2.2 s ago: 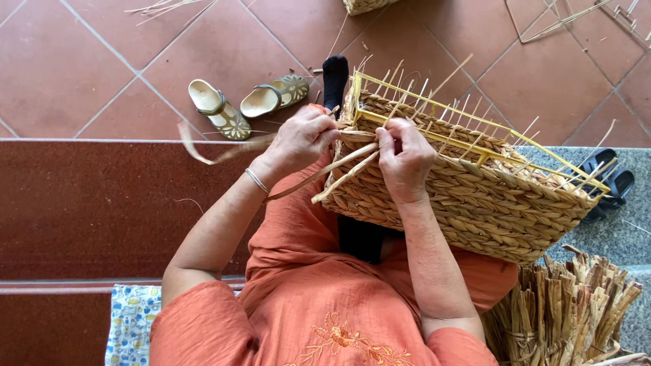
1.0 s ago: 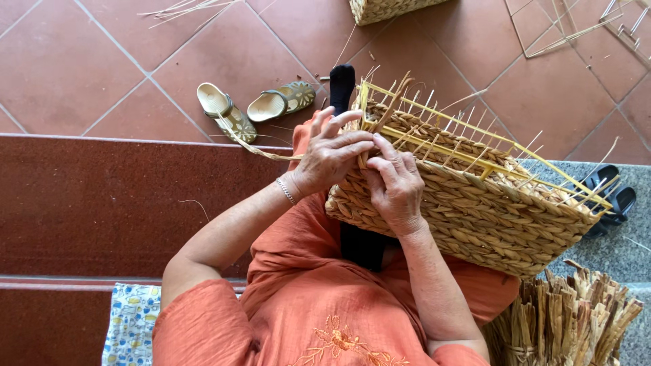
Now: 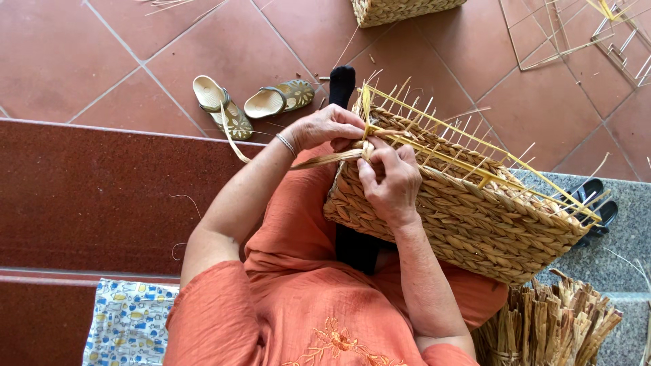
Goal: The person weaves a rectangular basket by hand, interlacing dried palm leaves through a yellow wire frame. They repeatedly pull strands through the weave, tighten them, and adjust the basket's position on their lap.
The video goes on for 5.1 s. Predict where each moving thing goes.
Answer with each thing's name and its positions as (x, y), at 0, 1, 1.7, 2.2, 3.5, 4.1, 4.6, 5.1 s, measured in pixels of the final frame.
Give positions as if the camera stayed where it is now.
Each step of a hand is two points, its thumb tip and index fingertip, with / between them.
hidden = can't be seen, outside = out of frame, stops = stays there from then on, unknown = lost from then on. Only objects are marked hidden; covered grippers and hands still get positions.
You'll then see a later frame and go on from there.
woven basket with yellow wire frame: (458, 193) (455, 190) (445, 187) (444, 185) (448, 192) (437, 173) (459, 211) (456, 206)
long dried palm leaf strand: (295, 167) (301, 181) (294, 199) (294, 193) (251, 80) (383, 93) (412, 150) (433, 177)
short brown palm leaf strand: (392, 133) (334, 97) (324, 96) (313, 100) hidden (433, 143) (451, 190) (467, 232)
left hand: (360, 133)/(367, 136) (340, 119)/(348, 120) (330, 111)/(331, 120) (323, 118)/(327, 119) (349, 118)/(346, 94) (359, 149)/(346, 114) (387, 208)/(376, 153) (347, 181)/(335, 173)
right hand: (362, 161)/(371, 159) (376, 138)/(375, 126) (362, 126)/(363, 126) (376, 134)/(377, 129) (364, 132)/(378, 137) (558, 162)/(600, 180) (579, 258)/(591, 257) (559, 250)/(566, 245)

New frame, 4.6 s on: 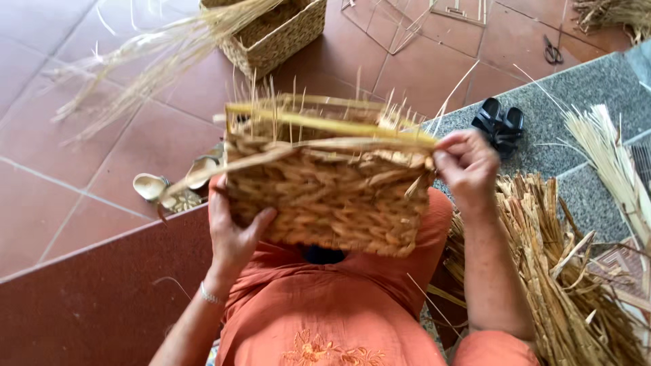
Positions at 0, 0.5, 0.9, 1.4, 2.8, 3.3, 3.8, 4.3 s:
long dried palm leaf strand: (270, 156) (289, 166) (289, 175) (306, 116) (289, 170) (287, 175) (283, 179) (278, 187)
short brown palm leaf strand: (314, 166) (352, 189) (365, 190) (391, 180) hidden hidden (338, 178) (345, 98)
left hand: (273, 211)/(233, 177) (230, 212)/(217, 212) (349, 215)/(352, 199) (382, 169)/(382, 141) (389, 203)/(374, 176) (362, 180)/(363, 171) (388, 208)/(400, 196) (385, 136)/(385, 134)
right hand: (439, 153)/(442, 147) (422, 157)/(421, 150) (411, 181)/(403, 154) (416, 164)/(415, 159) (403, 148)/(401, 145) (410, 185)/(397, 150) (400, 158)/(400, 151) (402, 158)/(400, 147)

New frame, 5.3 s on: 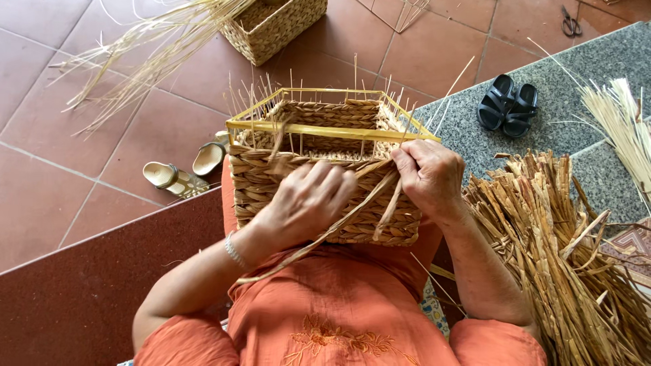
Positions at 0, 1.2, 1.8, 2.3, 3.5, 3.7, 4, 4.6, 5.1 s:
long dried palm leaf strand: (320, 239) (249, 225) (300, 217) (217, 240) (239, 260) (176, 225) (190, 136) (399, 112) (398, 126)
short brown palm leaf strand: (361, 171) (279, 189) hidden hidden (294, 191) (299, 188) (291, 187) (289, 196) (304, 189)
left hand: (337, 188)/(343, 178) (361, 191)/(352, 174) (372, 148)/(371, 125) (375, 158)/(376, 151) (303, 229)/(316, 199) (247, 203)/(249, 188) (146, 123)/(138, 126) (369, 193)/(381, 168) (345, 95)/(361, 95)
right hand: (394, 150)/(400, 153) (385, 175)/(379, 158) (385, 175)/(390, 154) (401, 153)/(403, 150) (388, 166)/(381, 153) (375, 177)/(378, 160) (375, 170)/(375, 156) (376, 185)/(387, 180) (363, 191)/(384, 197)

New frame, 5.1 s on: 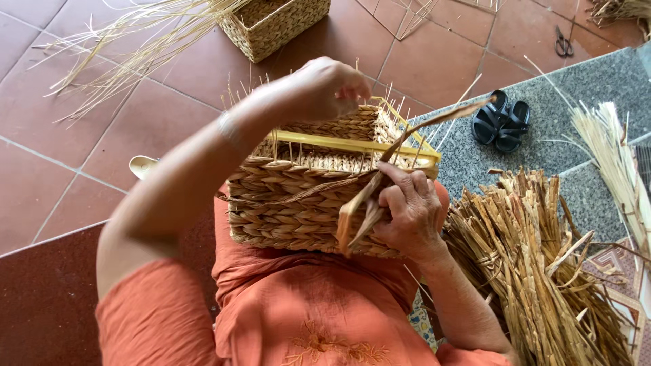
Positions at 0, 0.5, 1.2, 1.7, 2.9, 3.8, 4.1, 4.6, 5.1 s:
woven basket with yellow wire frame: (328, 177) (325, 181) (333, 178) (334, 180) (337, 174) (334, 169) (336, 165) (334, 164) (330, 166)
long dried palm leaf strand: (407, 134) (414, 216) (326, 109) (390, 165) (353, 163) (373, 208) (404, 179) (458, 258) (447, 252)
short brown palm leaf strand: (310, 191) (306, 201) (316, 195) (318, 197) (309, 199) (317, 191) (315, 183) (313, 180) (263, 165)
left hand: (355, 101)/(370, 102) (371, 172)/(378, 173) (267, 61)/(255, 43) (389, 159)/(403, 157) (335, 150)/(317, 163) (357, 244)/(356, 234) (390, 339)/(373, 311) (343, 165)/(342, 160) (329, 155)/(334, 149)
right hand: (368, 197)/(389, 203) (383, 207)/(402, 210) (388, 182)/(396, 170) (380, 176)/(405, 168) (420, 168)/(419, 142) (397, 199)/(381, 211) (405, 189)/(393, 188) (428, 183)/(428, 187) (431, 182)/(429, 187)

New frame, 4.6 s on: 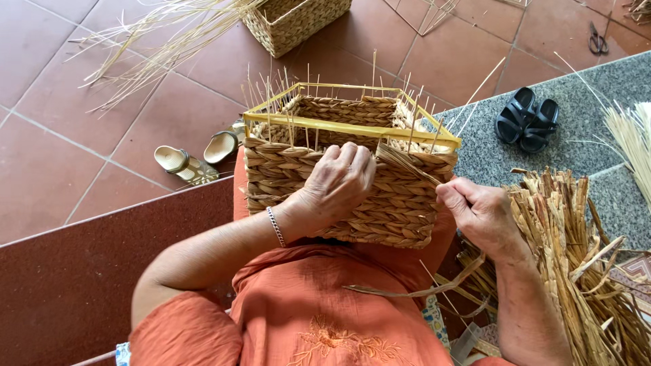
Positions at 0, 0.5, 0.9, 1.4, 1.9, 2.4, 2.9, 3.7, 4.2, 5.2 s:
long dried palm leaf strand: (468, 269) (456, 262) (449, 280) (442, 290) (387, 224) (432, 312) (420, 241) (425, 285) (419, 261) (408, 250)
short brown palm leaf strand: (325, 181) (277, 164) (281, 149) (366, 155) hidden hidden hidden hidden (429, 183) (417, 194)
left hand: (356, 168)/(355, 163) (342, 157)/(348, 152) (355, 157)/(361, 150) (366, 158)/(370, 158) (382, 169)/(394, 163) (388, 163)/(397, 141) (386, 159)/(399, 149) (389, 159)/(410, 131) (388, 164)/(413, 132) (388, 157)/(395, 147)
right hand: (441, 191)/(440, 195) (444, 190)/(442, 195) (431, 209)/(427, 215) (426, 217)/(426, 219) (385, 239)/(394, 246) (394, 180)/(392, 168) (404, 166)/(405, 162) (386, 189)/(379, 186) (453, 194)/(460, 191) (526, 236)/(526, 237)

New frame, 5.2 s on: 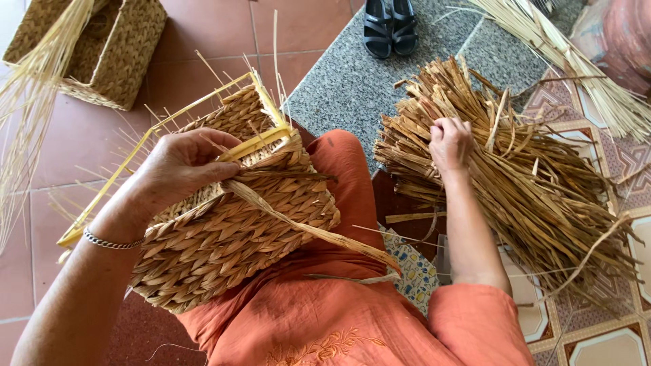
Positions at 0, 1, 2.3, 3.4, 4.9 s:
woven basket with yellow wire frame: (214, 198) (213, 200) (198, 205) (186, 206) (197, 205)
long dried palm leaf strand: (315, 232) (319, 228) (326, 152) (274, 165) (281, 171)
dried palm leaf strand: hidden (477, 159) (253, 193) (276, 148) (296, 151)
left hand: (234, 165)/(239, 147) (240, 165)/(245, 147) (225, 164)/(232, 148) (244, 182)/(233, 141) (236, 139)/(240, 133)
right hand: (434, 126)/(435, 127) (439, 119)/(440, 122) (270, 205)/(270, 197) (286, 152)/(285, 143) (278, 185)/(285, 163)

